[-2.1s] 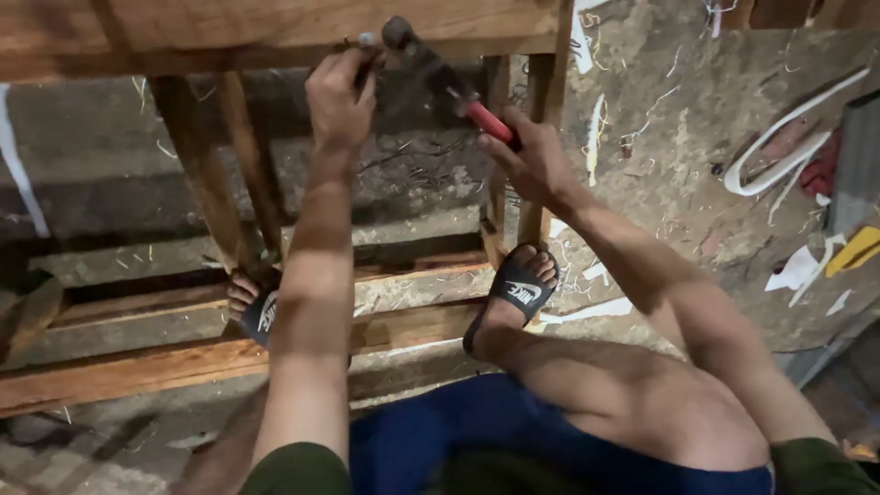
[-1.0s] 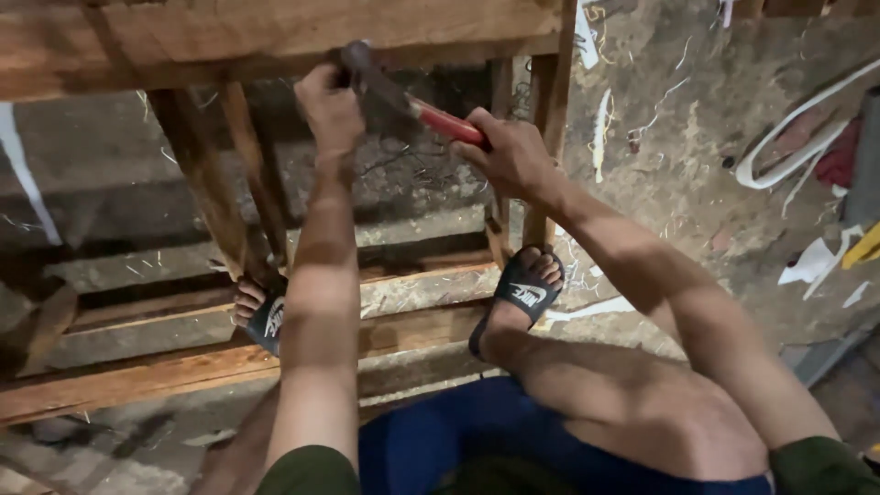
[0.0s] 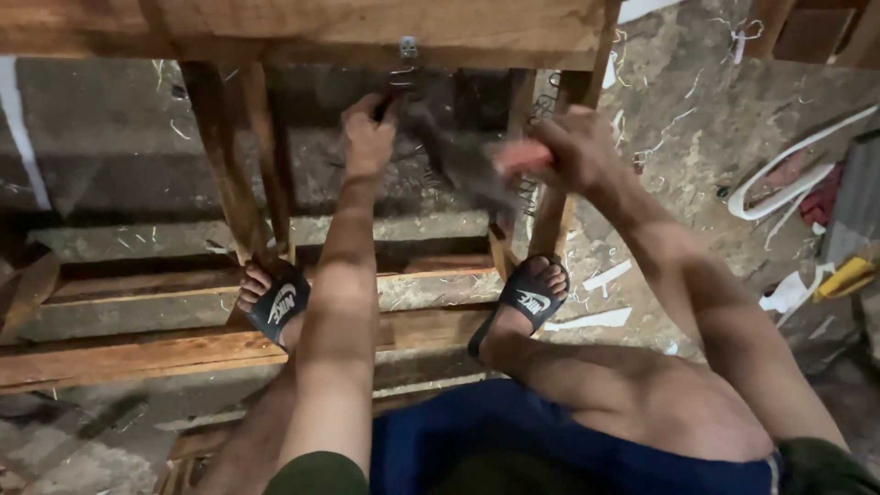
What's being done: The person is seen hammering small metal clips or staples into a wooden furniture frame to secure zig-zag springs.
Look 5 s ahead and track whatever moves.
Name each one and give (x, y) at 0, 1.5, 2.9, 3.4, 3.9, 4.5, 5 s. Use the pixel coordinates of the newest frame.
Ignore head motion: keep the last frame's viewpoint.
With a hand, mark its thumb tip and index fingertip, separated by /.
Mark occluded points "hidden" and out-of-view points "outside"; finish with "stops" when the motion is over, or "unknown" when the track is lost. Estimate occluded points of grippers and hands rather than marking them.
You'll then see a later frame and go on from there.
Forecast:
claw hammer with red handle: (492, 165) (483, 213) (477, 108) (467, 116) (473, 62) (515, 86) (460, 94)
zig-zag wire spring: (403, 85) (414, 97) hidden (411, 108) (414, 99) (412, 111) (411, 121)
left hand: (398, 102)/(395, 99) (399, 101)/(389, 103) (398, 96)/(391, 97) (399, 96)/(384, 103) (396, 87)/(399, 111) (383, 94)/(386, 113) (275, 85)/(282, 68)
right hand: (510, 160)/(541, 151) (509, 217)/(521, 180) (515, 139)/(531, 131) (496, 147)/(514, 140) (504, 117)/(504, 109) (542, 147)/(536, 130) (489, 134)/(512, 132)

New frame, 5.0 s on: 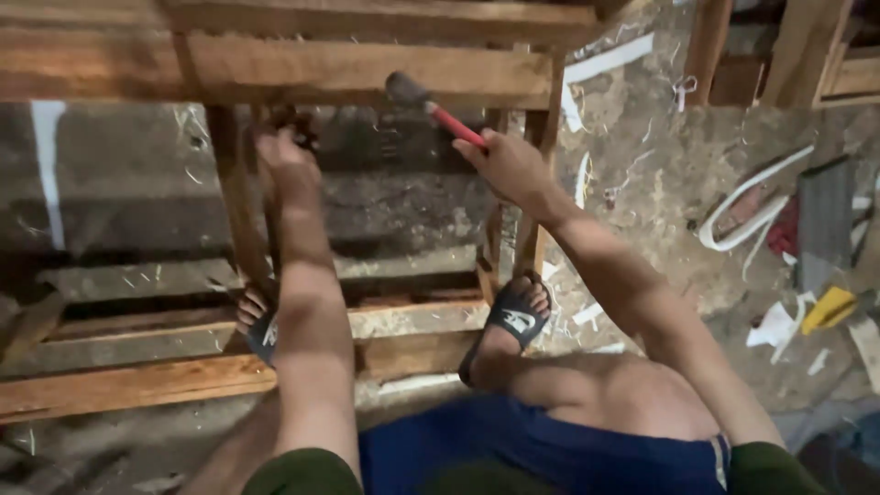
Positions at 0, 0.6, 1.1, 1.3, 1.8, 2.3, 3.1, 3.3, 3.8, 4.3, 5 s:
claw hammer with red handle: (436, 113) (474, 106) (477, 104) (476, 106) (468, 116) (463, 118) (538, 141) (464, 107) (486, 118) (468, 121) (466, 112)
left hand: (277, 114)/(284, 101) (359, 83)/(360, 74) (394, 79)/(396, 71) (395, 77)/(393, 71) (391, 96)/(392, 82) (392, 99)/(391, 86) (272, 87)/(284, 50) (265, 87)/(270, 45) (274, 112)/(284, 53) (274, 137)/(278, 112) (278, 140)/(294, 130)
right hand: (461, 145)/(482, 146) (494, 136)/(505, 172) (490, 148)/(499, 175) (487, 149)/(499, 175) (480, 159)/(481, 167) (472, 159)/(481, 175) (487, 168)/(481, 183) (466, 158)/(467, 159) (490, 159)/(488, 181) (471, 159)/(473, 172) (469, 153)/(472, 170)

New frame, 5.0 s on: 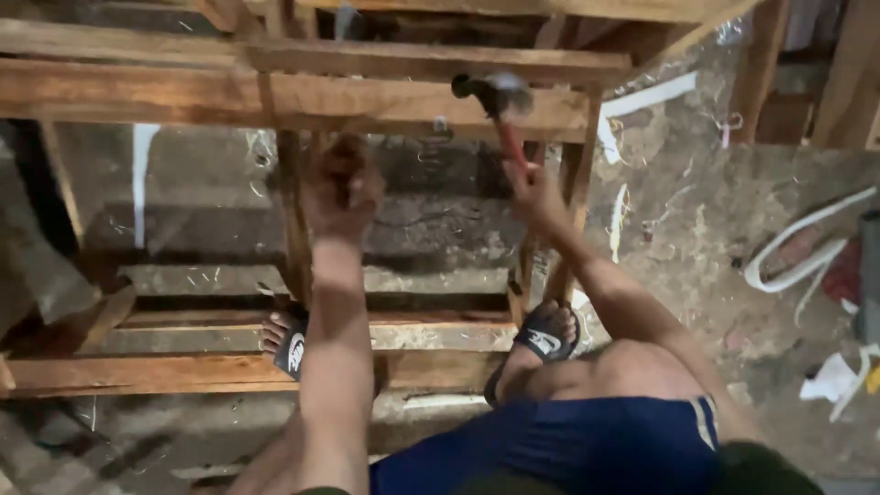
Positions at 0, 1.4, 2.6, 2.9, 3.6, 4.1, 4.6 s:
claw hammer with red handle: (505, 128) (520, 117) stops
left hand: (336, 147)/(351, 138) (227, 106)/(239, 117) (277, 176)/(290, 181) (185, 70)/(183, 62) (230, 84)/(214, 62) (218, 79)/(202, 61) (243, 94)/(221, 65)
right hand: (505, 166)/(508, 182) (289, 137)/(293, 129) (273, 228)/(264, 199) (373, 191)/(381, 180) (175, 3)/outside (163, 47)/(170, 36) (196, 115)/(206, 108)

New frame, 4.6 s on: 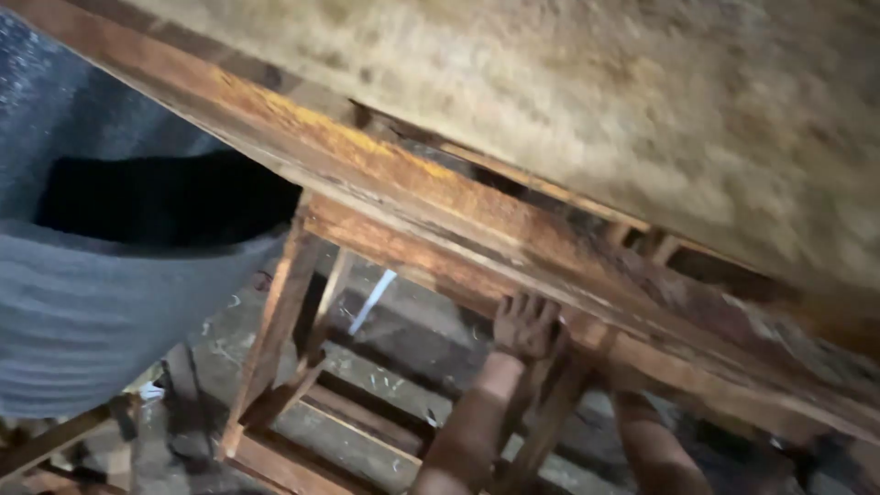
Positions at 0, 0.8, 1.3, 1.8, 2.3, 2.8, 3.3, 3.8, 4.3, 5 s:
small silver metal clip: hidden hidden (480, 303) (451, 296) (450, 294) (457, 289) (456, 285) (458, 285) (459, 282) hidden
left hand: (564, 331)/(555, 298) (542, 423)/(515, 394) (479, 468)/(486, 462) (484, 450)/(491, 451) (432, 335)/(430, 326) (450, 286)/(445, 284) (445, 284)/(441, 280) (450, 281)/(450, 275) (450, 279)/(451, 273) (444, 282)/(444, 269)
right hand: (491, 308)/(498, 301) (564, 348)/(569, 343) (495, 299)/(494, 290) (460, 292)/(467, 285) (701, 473)/(703, 456) outside outside outside outside outside

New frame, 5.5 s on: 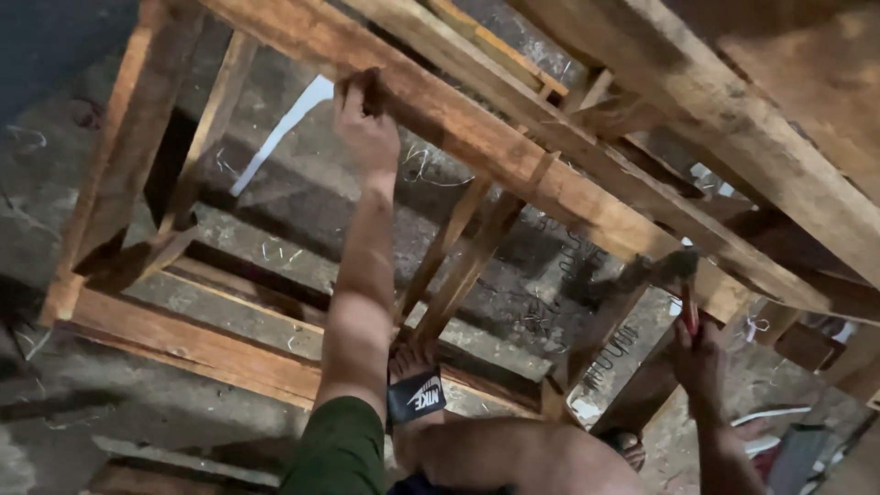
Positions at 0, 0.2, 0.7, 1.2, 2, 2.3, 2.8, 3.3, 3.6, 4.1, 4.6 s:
claw hammer with red handle: (687, 300) (692, 301) (443, 117) (392, 98) (396, 89) (403, 73) (435, 95) (414, 97) (408, 92) (423, 86) (410, 99)
left hand: (374, 80)/(373, 68) (374, 78)/(370, 69) (370, 84)/(364, 74) (368, 89)/(360, 75) (370, 91)/(360, 76) (372, 87)/(361, 71) (383, 75)/(348, 82) (351, 94)/(333, 54) (361, 82)/(351, 67) (358, 97)/(356, 80) (357, 93)/(352, 82)
right hand: (678, 324)/(690, 323) (692, 334)/(687, 343) (483, 174)/(491, 174) (430, 152)/(455, 160) (432, 153)/(457, 161) (441, 139)/(458, 139) (469, 149)/(484, 147) (442, 152)/(464, 155) (440, 144)/(459, 149) (446, 149)/(459, 145) (444, 152)/(470, 169)

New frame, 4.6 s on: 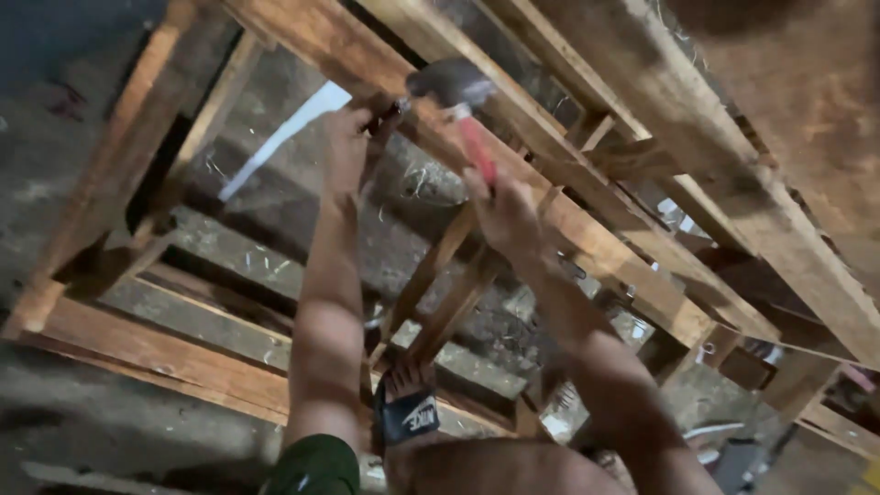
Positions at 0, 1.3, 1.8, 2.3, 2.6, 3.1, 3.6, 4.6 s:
claw hammer with red handle: (466, 128) (470, 125) (491, 116) (506, 117) (505, 104) (467, 122) (472, 116) (641, 298)
left hand: (397, 113)/(394, 103) (408, 127)/(394, 108) (392, 122)/(391, 106) (399, 117)/(393, 106) (396, 121)/(389, 107) (402, 114)/(393, 102) (399, 118)/(392, 111) (399, 297)/(401, 302)
right hand: (476, 178)/(496, 195) (475, 169)/(489, 181) (479, 174)/(484, 179) (503, 167)/(503, 162) (489, 159)/(496, 146) (493, 166)/(489, 158) (477, 159)/(492, 149) (655, 328)/(668, 325)

